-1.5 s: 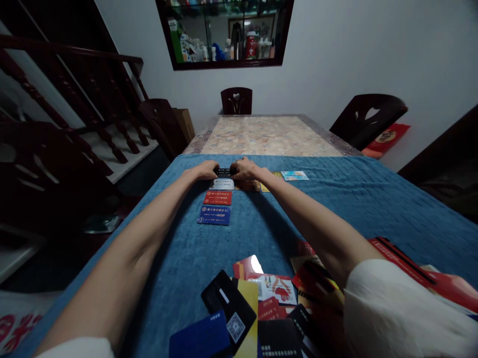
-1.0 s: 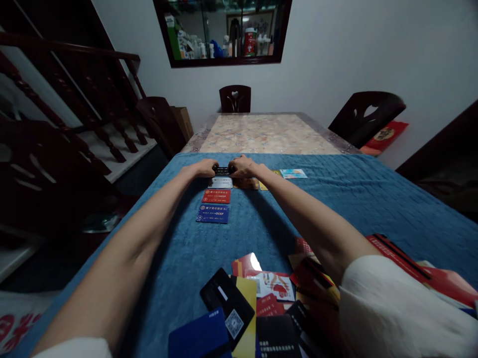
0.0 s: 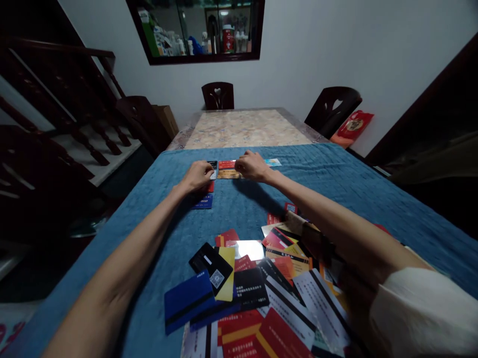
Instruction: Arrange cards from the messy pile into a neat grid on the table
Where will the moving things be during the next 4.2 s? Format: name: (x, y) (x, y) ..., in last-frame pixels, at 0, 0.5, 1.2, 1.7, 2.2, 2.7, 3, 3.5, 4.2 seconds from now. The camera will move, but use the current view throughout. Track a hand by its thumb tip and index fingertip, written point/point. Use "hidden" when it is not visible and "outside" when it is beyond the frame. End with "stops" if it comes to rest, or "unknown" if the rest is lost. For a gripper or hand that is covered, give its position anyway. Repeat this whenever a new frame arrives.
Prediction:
red card with yellow stripe: (282, 338) (282, 338) (277, 341) (273, 306) (262, 239) (256, 226) (257, 221) (259, 218) (258, 212)
left hand: (212, 171)/(213, 175) (240, 200)/(240, 203) (304, 318)/(323, 264) (288, 314)/(318, 285) (264, 244)/(279, 228) (256, 229)/(257, 216) (260, 243)/(250, 228) (262, 237)/(253, 228) (255, 225)/(256, 227)
right hand: (239, 169)/(236, 171) (267, 197)/(264, 200) (282, 207)/(280, 213) (282, 208)/(278, 212) (280, 212)/(275, 212) (272, 239)/(265, 219) (272, 236)/(265, 219) (273, 231)/(266, 215) (271, 220)/(266, 219)

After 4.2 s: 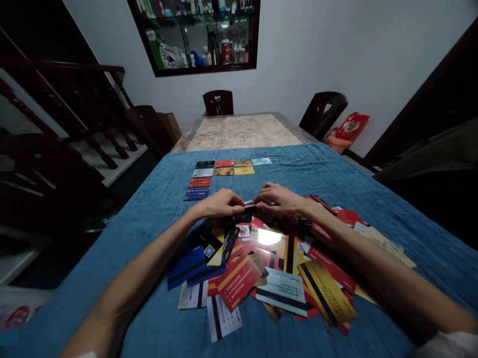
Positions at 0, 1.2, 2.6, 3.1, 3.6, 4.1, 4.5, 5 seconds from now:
red card with yellow stripe: (249, 205) (245, 199) (240, 191) (239, 189) (238, 186) (221, 180) (204, 178) (196, 180)
left hand: (242, 210)/(244, 213) (235, 199)/(235, 207) (228, 191)/(237, 189) (227, 189)/(236, 186) (226, 190)/(233, 180) (212, 189)/(218, 173) (195, 184)/(203, 175) (189, 187)/(195, 180)
right hand: (256, 206)/(253, 207) (260, 194)/(250, 189) (253, 194)/(246, 186) (251, 190)/(246, 183) (248, 190)/(244, 178) (231, 189)/(227, 173) (216, 185)/(212, 174) (207, 185)/(206, 181)

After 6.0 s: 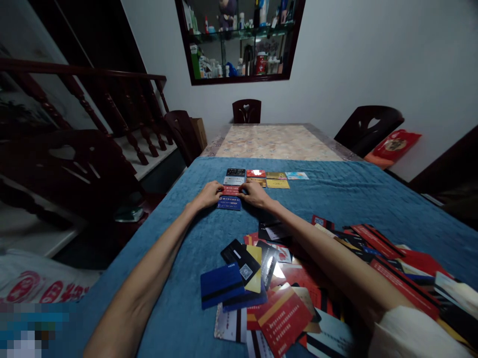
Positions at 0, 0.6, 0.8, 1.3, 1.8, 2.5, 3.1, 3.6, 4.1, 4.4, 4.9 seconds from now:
pale lavender card: (275, 232) (275, 232) (275, 232) (275, 232) (275, 232) (280, 228) (282, 221) (281, 214) (282, 211) (284, 209) (288, 213)
left hand: (221, 193)/(226, 194) (221, 191)/(225, 191) (222, 190)/(225, 188) (230, 188)/(232, 190) (267, 214)/(268, 215) (278, 237)/(273, 229) (277, 222)/(272, 230) (271, 211)/(267, 223) (270, 213)/(273, 217) (268, 215)/(273, 218) (278, 212)/(281, 211)
right hand: (238, 194)/(238, 193) (240, 192)/(239, 189) (247, 190)/(244, 188) (281, 198)/(277, 201) (291, 229)/(284, 218) (292, 235)/(282, 223) (291, 222)/(283, 222) (294, 219)/(283, 216) (293, 212)/(288, 213) (296, 205)/(289, 203) (291, 208)/(283, 206)

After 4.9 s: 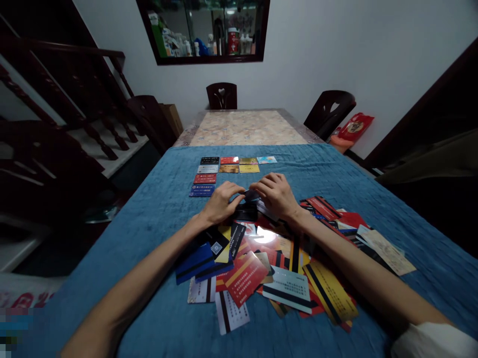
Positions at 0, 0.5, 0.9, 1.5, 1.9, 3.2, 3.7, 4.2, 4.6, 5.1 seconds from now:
pale lavender card: (251, 195) (249, 194) (247, 193) (244, 193) (244, 194) (223, 178) (208, 166) (205, 167) stops
left hand: (243, 195)/(246, 194) (237, 194)/(239, 196) (233, 194)/(236, 196) (231, 196)/(237, 193) (229, 199)/(237, 189) (214, 188)/(221, 172) (202, 175)/(206, 164) (199, 175)/(203, 170) (199, 175)/(202, 175) (199, 173)/(200, 176)
right hand: (254, 190)/(248, 189) (254, 194)/(249, 189) (258, 194)/(253, 195) (257, 192)/(252, 192) (257, 193)/(249, 189) (236, 185)/(230, 172) (219, 174)/(215, 165) (215, 173)/(212, 168) stops

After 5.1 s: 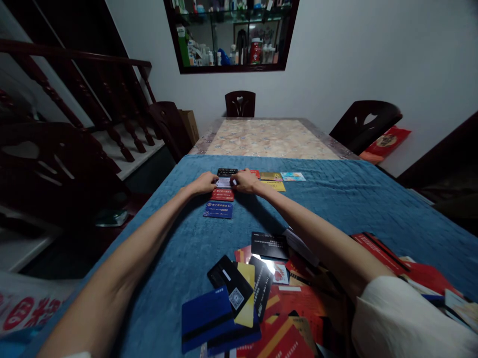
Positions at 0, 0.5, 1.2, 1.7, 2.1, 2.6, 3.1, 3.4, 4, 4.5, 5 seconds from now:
black card with white text: (269, 246) (269, 246) (269, 246) (269, 246) (269, 246) (272, 245) (271, 246) (272, 244) (267, 231) (268, 228) (270, 223)
left hand: (216, 186)/(217, 189) (216, 185)/(219, 186) (220, 181)/(224, 180) (233, 192)/(240, 191) (255, 218)/(257, 217) (264, 248)/(264, 242) (262, 253)/(262, 244) (263, 248)/(262, 246) (253, 226)/(263, 225) (252, 226)/(264, 224) (251, 224)/(264, 216)
right hand: (234, 188)/(231, 184) (239, 183)/(237, 182) (247, 188)/(244, 187) (250, 188)/(248, 185) (266, 207)/(261, 199) (281, 244)/(272, 231) (283, 258)/(274, 242) (282, 258)/(274, 240) (285, 233)/(274, 227) (284, 232)/(274, 225) (283, 229)/(272, 213)

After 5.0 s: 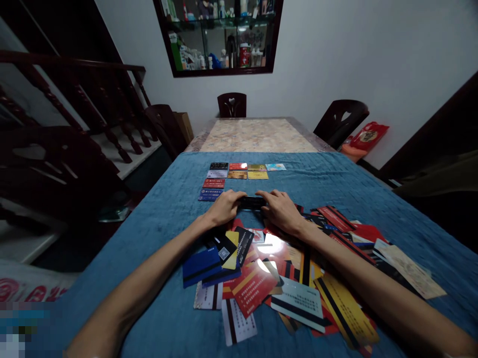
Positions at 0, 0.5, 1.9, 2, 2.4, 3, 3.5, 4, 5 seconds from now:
black card with white text: (252, 202) (252, 199) (233, 173) (230, 171) (221, 164) (218, 165) stops
left hand: (237, 203)/(248, 197) (235, 200)/(246, 193) (220, 181)/(229, 166) (217, 178)/(226, 164) (211, 170)/(219, 162) (210, 168)/(214, 166) (211, 170)/(215, 168) (209, 170)/(216, 165) (216, 192)/(221, 188)
right hand: (263, 207)/(255, 195) (263, 206)/(258, 193) (243, 183)/(239, 168) (239, 180)/(236, 166) (230, 171)/(228, 161) (226, 168)/(223, 163) (227, 170)/(223, 165) (227, 170)/(223, 166) (232, 201)/(227, 199)

